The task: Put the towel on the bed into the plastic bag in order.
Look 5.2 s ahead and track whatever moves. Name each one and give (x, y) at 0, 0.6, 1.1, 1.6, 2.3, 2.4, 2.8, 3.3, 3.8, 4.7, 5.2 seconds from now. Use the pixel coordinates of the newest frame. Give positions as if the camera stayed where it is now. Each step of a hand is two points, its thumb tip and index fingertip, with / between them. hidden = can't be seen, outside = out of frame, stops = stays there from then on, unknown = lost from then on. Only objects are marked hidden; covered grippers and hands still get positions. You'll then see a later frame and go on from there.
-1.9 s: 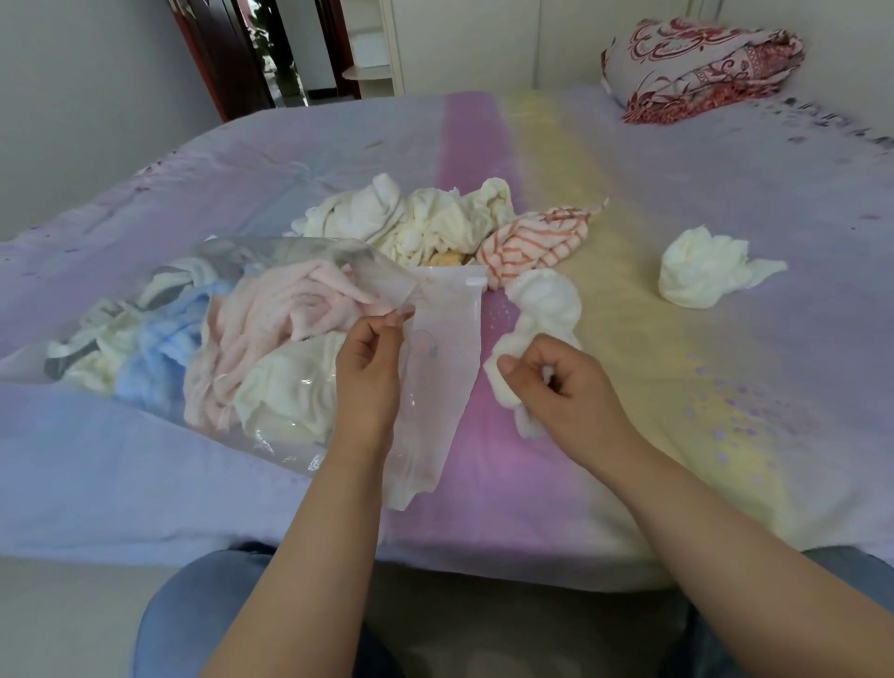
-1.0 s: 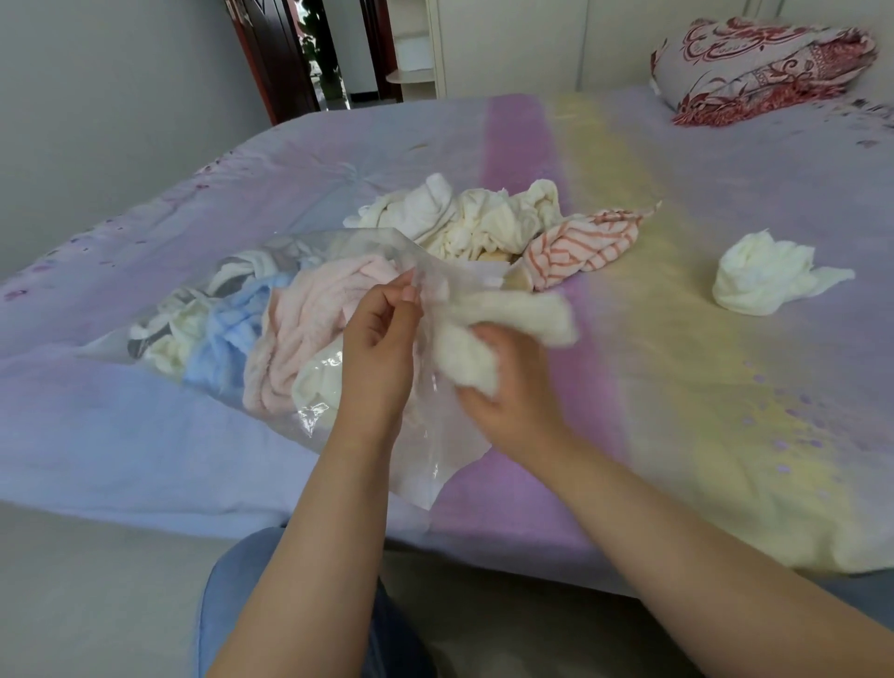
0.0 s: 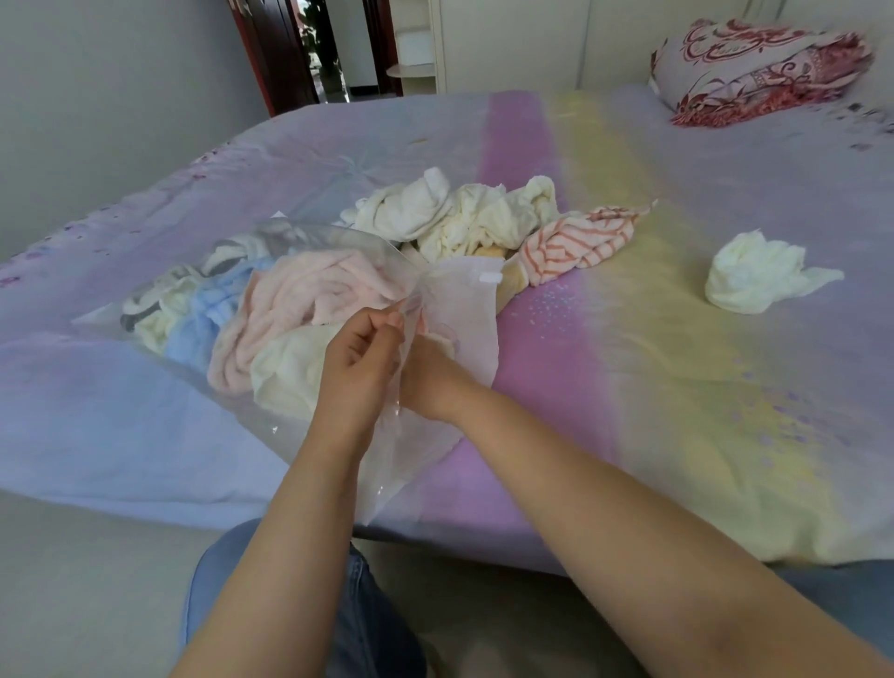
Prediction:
clear plastic zip bag: (300, 343) (339, 333) (334, 335) (277, 344) (197, 356) (183, 360) (196, 385) (260, 345) (243, 305) (257, 292) (252, 300)
small white towel: (307, 366) (359, 352) (359, 352) hidden hidden hidden hidden hidden hidden hidden hidden
small ivory towel: (758, 273) (758, 273) (662, 280) (414, 388) (325, 370) (316, 381) (295, 424) (310, 364) (263, 335) (259, 312) (259, 312)
yellow towel with white trim: (503, 268) (503, 268) (503, 268) (503, 268) (503, 268) (503, 268) (503, 268) (503, 268) (503, 268) (479, 280) (440, 340)
left hand: (394, 321)/(409, 338) (443, 323)/(451, 345) (415, 331)/(419, 356) (346, 330)/(366, 340) (253, 341)/(260, 364) (239, 345)/(244, 369) (268, 395)/(277, 413) (363, 384)/(347, 363) (311, 335)/(316, 343) (272, 324)/(249, 262) (280, 334)/(267, 261)
right hand: (383, 381)/(388, 369) (675, 313)/(693, 288) (633, 313)/(648, 297) (464, 387)/(468, 370) (302, 394)/(301, 382) (311, 400)/(299, 389) (413, 397)/(438, 372) (401, 398)/(393, 406) (368, 353)/(372, 364) (470, 318)/(476, 285) (420, 404)/(420, 364)

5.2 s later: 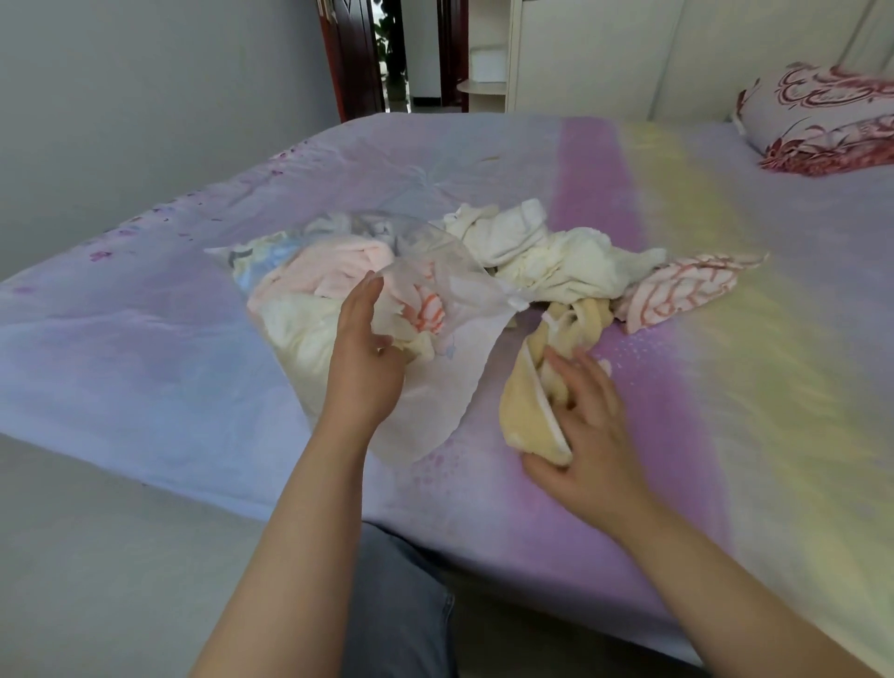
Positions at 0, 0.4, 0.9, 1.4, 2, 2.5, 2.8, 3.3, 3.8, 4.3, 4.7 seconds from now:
clear plastic zip bag: (363, 315) (363, 319) (365, 317) (343, 313) (353, 320) (350, 314) (352, 307) (351, 289) (377, 286) (402, 308) (404, 309)
yellow towel with white trim: (548, 380) (542, 378) (541, 408) (477, 437) (425, 420) (394, 424) (393, 364) (391, 284) (416, 284) (368, 283) (368, 283)
left hand: (379, 350)/(377, 276) (383, 362)/(383, 289) (380, 354)/(386, 304) (359, 331)/(374, 357) (352, 327)/(373, 322) (325, 324)/(345, 311) (333, 294)/(346, 341) (319, 272)/(328, 251) (378, 249)/(387, 234) (451, 287)/(447, 299) (452, 309)/(452, 311)
right hand: (522, 446)/(522, 402) (541, 300)/(548, 298) (522, 389)/(520, 381) (473, 398)/(462, 377) (452, 384)/(446, 377) (380, 428)/(385, 373) unknown

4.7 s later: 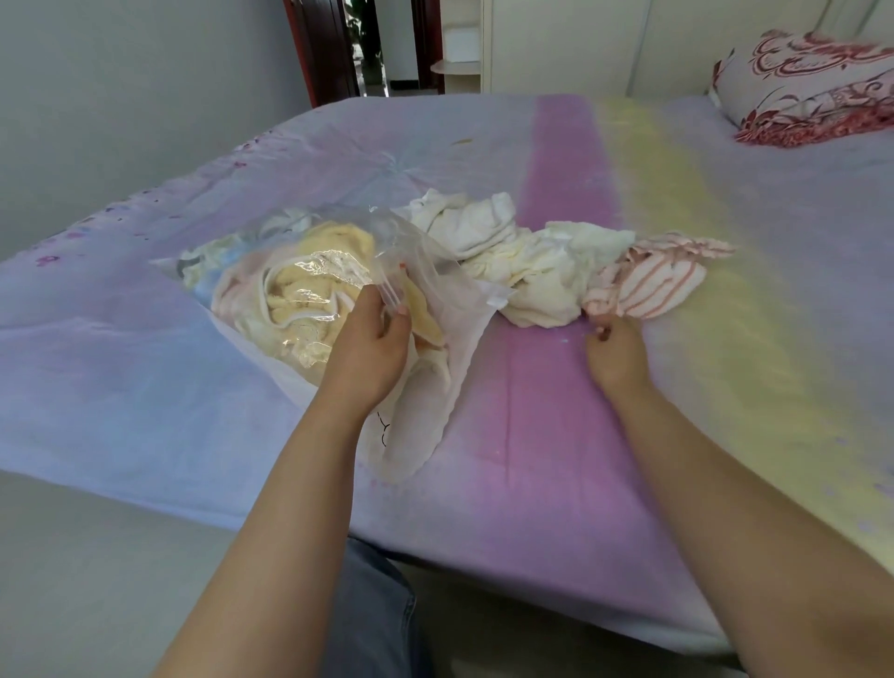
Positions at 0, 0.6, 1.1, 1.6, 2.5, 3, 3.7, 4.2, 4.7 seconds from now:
clear plastic zip bag: (342, 308) (332, 314) (331, 315) (297, 305) (273, 305) (267, 295) (311, 308) stops
orange and white striped towel: (648, 280) (566, 337) (583, 376) (368, 365) (355, 335) (326, 318) (343, 359) stops
small off-white towel: (513, 259) (513, 259) (513, 259) (513, 259) (513, 259) (513, 259) (513, 259) (513, 260) (511, 369)
long cream towel: (563, 273) (563, 273) (563, 273) (563, 273) (563, 273) (563, 273) (563, 273) (563, 273) (584, 350)
left hand: (399, 304)/(401, 306) (400, 306)/(403, 321) (366, 335)/(362, 310) (317, 341)/(331, 340) (291, 326)/(296, 365) (266, 319)/(267, 354) (334, 330)/(339, 357) (339, 336)/(339, 361) (353, 343)/(335, 319)
right hand: (597, 341)/(588, 332) (525, 334)/(558, 285) (599, 387)/(623, 356) (389, 349)/(409, 325) (309, 357)/(332, 319) (294, 364)/(301, 306) (437, 380)/(398, 370) (527, 310)/(535, 307) (578, 415)/(593, 407)

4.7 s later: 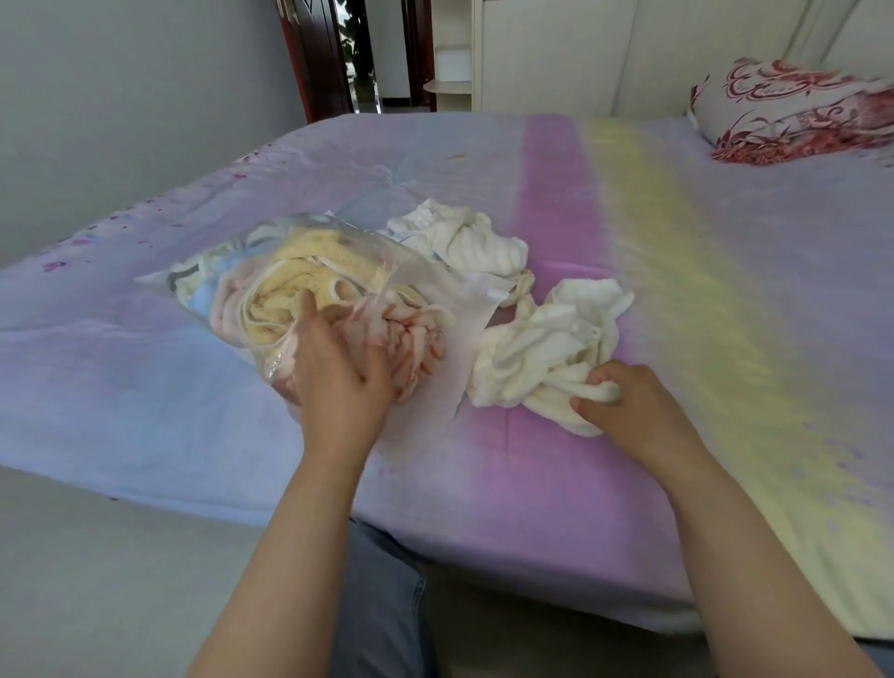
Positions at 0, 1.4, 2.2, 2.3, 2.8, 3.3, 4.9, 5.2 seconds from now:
clear plastic zip bag: (328, 308) (321, 301) (307, 299) (306, 303) (335, 317) (335, 317) (310, 320) (284, 323)
small off-white towel: (510, 361) (431, 391) (335, 279) (355, 295) stops
long cream towel: (576, 343) (631, 398) (631, 398) (631, 398) (622, 376) (609, 429) (290, 336) (257, 342)
left hand: (367, 335)/(350, 313) (353, 383)/(364, 323) (373, 365)/(373, 302) (386, 370)/(391, 318) (416, 379)/(423, 346) (597, 466)/(573, 363) (319, 415)/(344, 450) (285, 432)/(300, 456)
right hand: (571, 402)/(585, 394) (424, 387)/(439, 375) (357, 332)/(361, 341) (373, 351)/(366, 341) (585, 391)/(643, 337) (607, 449)/(608, 400) (336, 369)/(295, 311) (308, 371)/(283, 330)

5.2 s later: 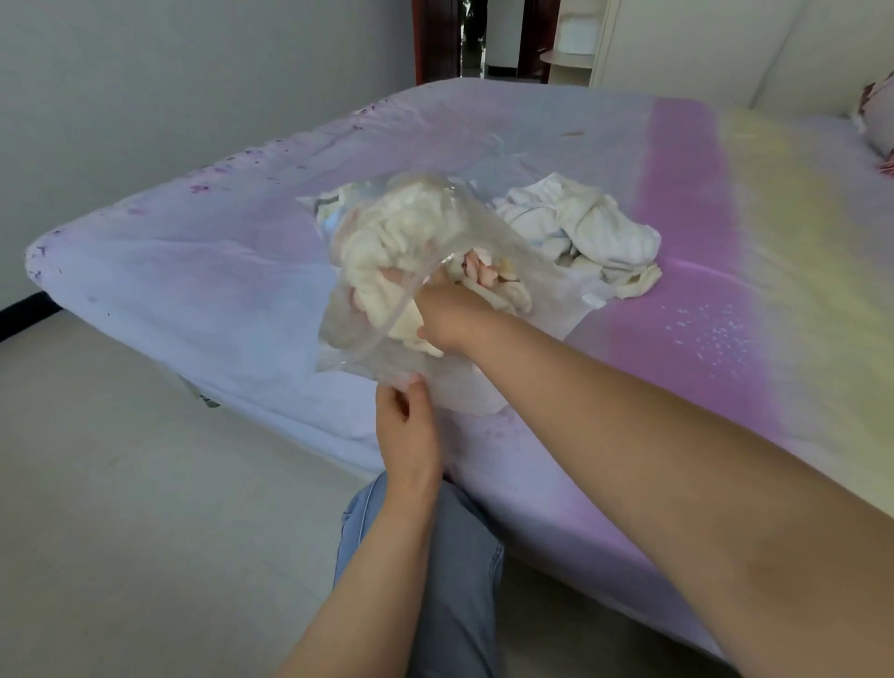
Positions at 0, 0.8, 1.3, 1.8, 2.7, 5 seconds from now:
clear plastic zip bag: (426, 273) (421, 243) (433, 263) (446, 269) (433, 267) (433, 267)
long cream towel: (391, 287) (400, 279) (405, 275) stops
white towel with blue trim: (590, 224) (590, 224) (590, 224) (590, 224) (623, 264) (560, 406)
left hand: (411, 376)/(421, 403) (385, 355)/(431, 397) (419, 354)/(435, 347) (470, 336)/(502, 336) (492, 335)/(508, 304) (426, 366)/(389, 362)

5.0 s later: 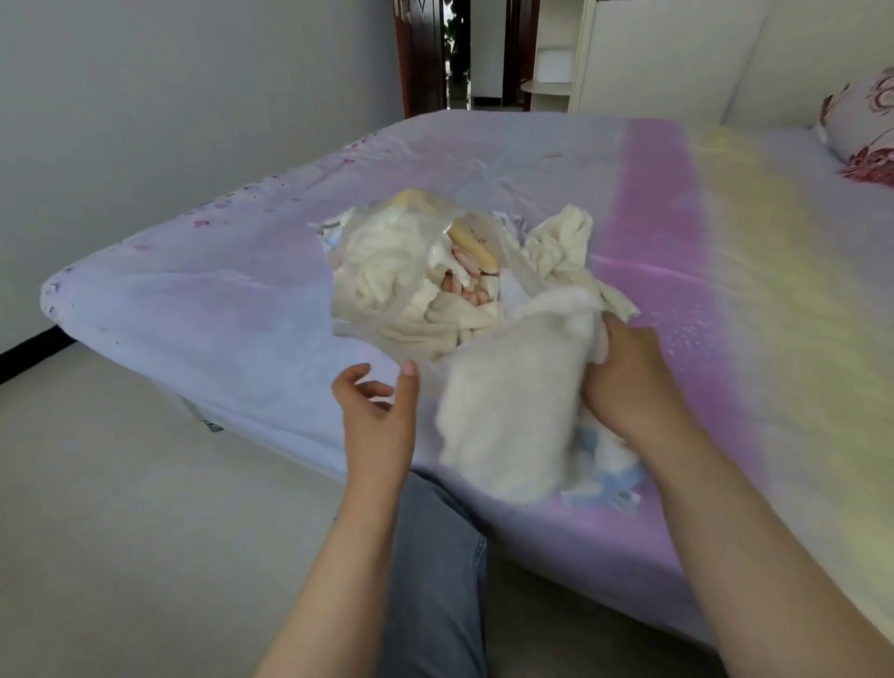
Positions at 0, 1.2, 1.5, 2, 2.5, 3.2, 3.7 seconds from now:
clear plastic zip bag: (412, 280) (424, 287) (428, 293) (433, 288) (423, 271) stops
white towel with blue trim: (531, 398) (465, 349) (462, 339) (439, 294) (431, 284) (464, 316) (464, 316)
left hand: (408, 367)/(374, 365) (414, 383)/(428, 386) (427, 379)/(422, 385) (408, 391)/(438, 387) (410, 369)/(426, 363) (645, 409)/(649, 370) (560, 259)/(531, 210)
right hand: (566, 344)/(569, 318) (443, 372)/(478, 317) (457, 346)/(493, 318) (407, 342)/(393, 284) (400, 323)/(384, 287) (630, 366)/(639, 343) (645, 346)/(642, 337)

